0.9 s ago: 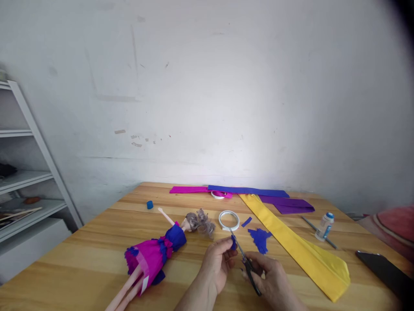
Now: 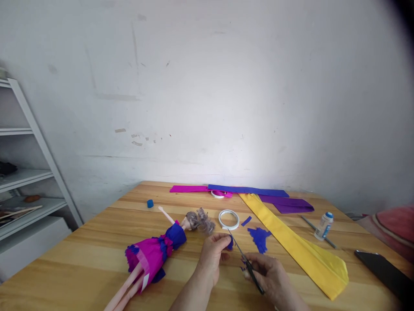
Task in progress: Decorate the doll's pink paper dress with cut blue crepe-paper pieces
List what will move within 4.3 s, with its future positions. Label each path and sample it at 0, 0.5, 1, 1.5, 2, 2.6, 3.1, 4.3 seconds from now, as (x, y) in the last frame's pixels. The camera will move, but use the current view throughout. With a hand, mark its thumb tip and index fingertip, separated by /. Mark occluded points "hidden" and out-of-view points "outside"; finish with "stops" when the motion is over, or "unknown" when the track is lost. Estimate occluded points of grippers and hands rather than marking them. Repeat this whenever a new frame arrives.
black-handled scissors: (248, 263) (249, 267) (249, 265) (256, 263) (256, 265) (256, 267) (258, 266) (251, 265)
left hand: (231, 238)/(231, 239) (232, 240)/(231, 242) (233, 240)/(232, 243) (233, 242)/(232, 242) (234, 248)/(234, 248) (234, 252)/(235, 254) (234, 245)/(231, 244) (232, 239)/(230, 238)
right hand: (243, 271)/(242, 270) (248, 275)/(247, 273) (247, 274)/(246, 274) (255, 272)/(250, 265) (263, 273)/(253, 264) (265, 274)/(253, 269) (267, 277)/(259, 276) (253, 274)/(247, 265)

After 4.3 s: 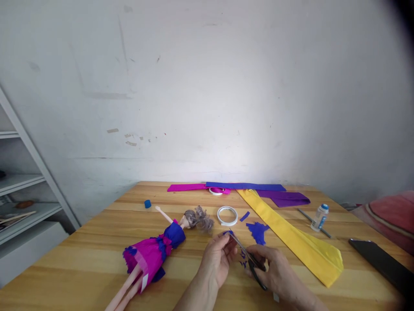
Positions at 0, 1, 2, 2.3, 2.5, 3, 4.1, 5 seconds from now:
black-handled scissors: (250, 259) (252, 256) (253, 257) (254, 256) (254, 256) (259, 258) (258, 263) (257, 259)
small blue crepe-paper piece: (229, 233) (229, 233) (230, 235) (230, 235) (231, 235) (234, 242) (231, 237) (232, 238)
left hand: (230, 235)/(228, 234) (230, 234)/(228, 234) (232, 236)/(231, 236) (233, 235)/(231, 235) (233, 235)/(231, 235) (235, 242)/(233, 242) (232, 238)/(232, 236) (230, 238)/(233, 235)
right hand: (252, 268)/(245, 259) (249, 263)/(246, 257) (257, 269)/(251, 261) (257, 268)/(251, 261) (255, 268)/(251, 263) (257, 268)/(253, 263) (257, 269)/(254, 268) (266, 270)/(261, 270)

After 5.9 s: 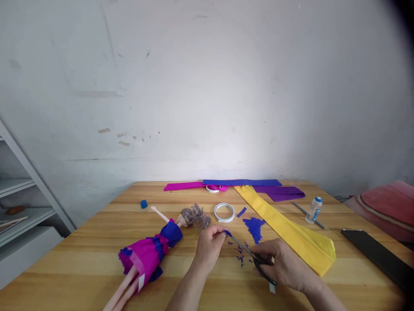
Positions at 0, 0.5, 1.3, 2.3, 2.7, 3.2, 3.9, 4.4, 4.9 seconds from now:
small blue crepe-paper piece: (228, 233) (227, 232) (227, 235) (233, 245) (233, 245) (230, 239) stops
left hand: (224, 234)/(228, 230) (226, 234)/(227, 232) (227, 237)/(227, 236) (231, 245)/(231, 246) (233, 246)/(232, 247) (232, 240)/(230, 239) (230, 236)/(230, 235) (234, 240)/(233, 242) (232, 237)/(231, 240)
right hand: (263, 267)/(263, 269) (263, 266)/(265, 270) (262, 264)/(258, 264) (263, 260)/(250, 253) (263, 260)/(253, 256) (262, 261)/(254, 261) (257, 268)/(249, 255) (255, 266)/(252, 264) (258, 267)/(251, 259)

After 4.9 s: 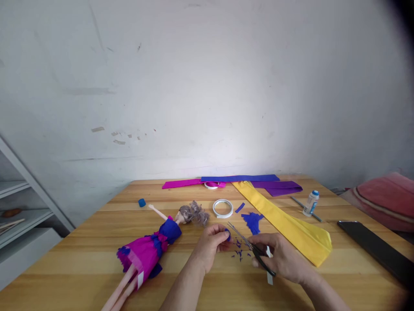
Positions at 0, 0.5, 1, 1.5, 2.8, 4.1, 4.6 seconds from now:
black-handled scissors: (252, 248) (253, 251) (254, 251) (253, 246) (256, 247) (260, 248) (256, 265)
small blue crepe-paper piece: (227, 235) (231, 245) (231, 247) (231, 233) (232, 237) (227, 230) (227, 231)
left hand: (230, 233)/(229, 236) (233, 242)/(233, 244) (234, 243)/(234, 245) (234, 237)/(232, 236) (234, 239)/(233, 241) (226, 227)/(229, 231) (229, 231)/(227, 231)
right hand: (256, 260)/(249, 253) (262, 262)/(252, 258) (262, 263)/(254, 260) (258, 256)/(254, 256) (259, 259)/(252, 249) (269, 253)/(260, 246) (260, 250)/(255, 251)

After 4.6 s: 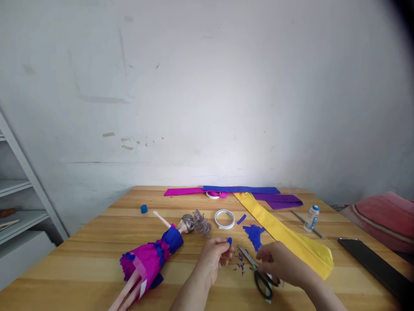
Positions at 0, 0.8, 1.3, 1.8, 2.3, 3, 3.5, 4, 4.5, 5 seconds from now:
small blue crepe-paper cutout: hidden hidden hidden hidden hidden hidden hidden hidden (234, 243) (245, 238)
right hand: (263, 262)/(258, 263) (237, 239)/(235, 242) (240, 239)/(238, 244) (237, 240)/(235, 244) (237, 238)/(236, 243) (238, 240)/(235, 242) (237, 237)/(236, 240) (237, 237)/(236, 240) (238, 237)/(236, 239) (250, 237)/(247, 238)

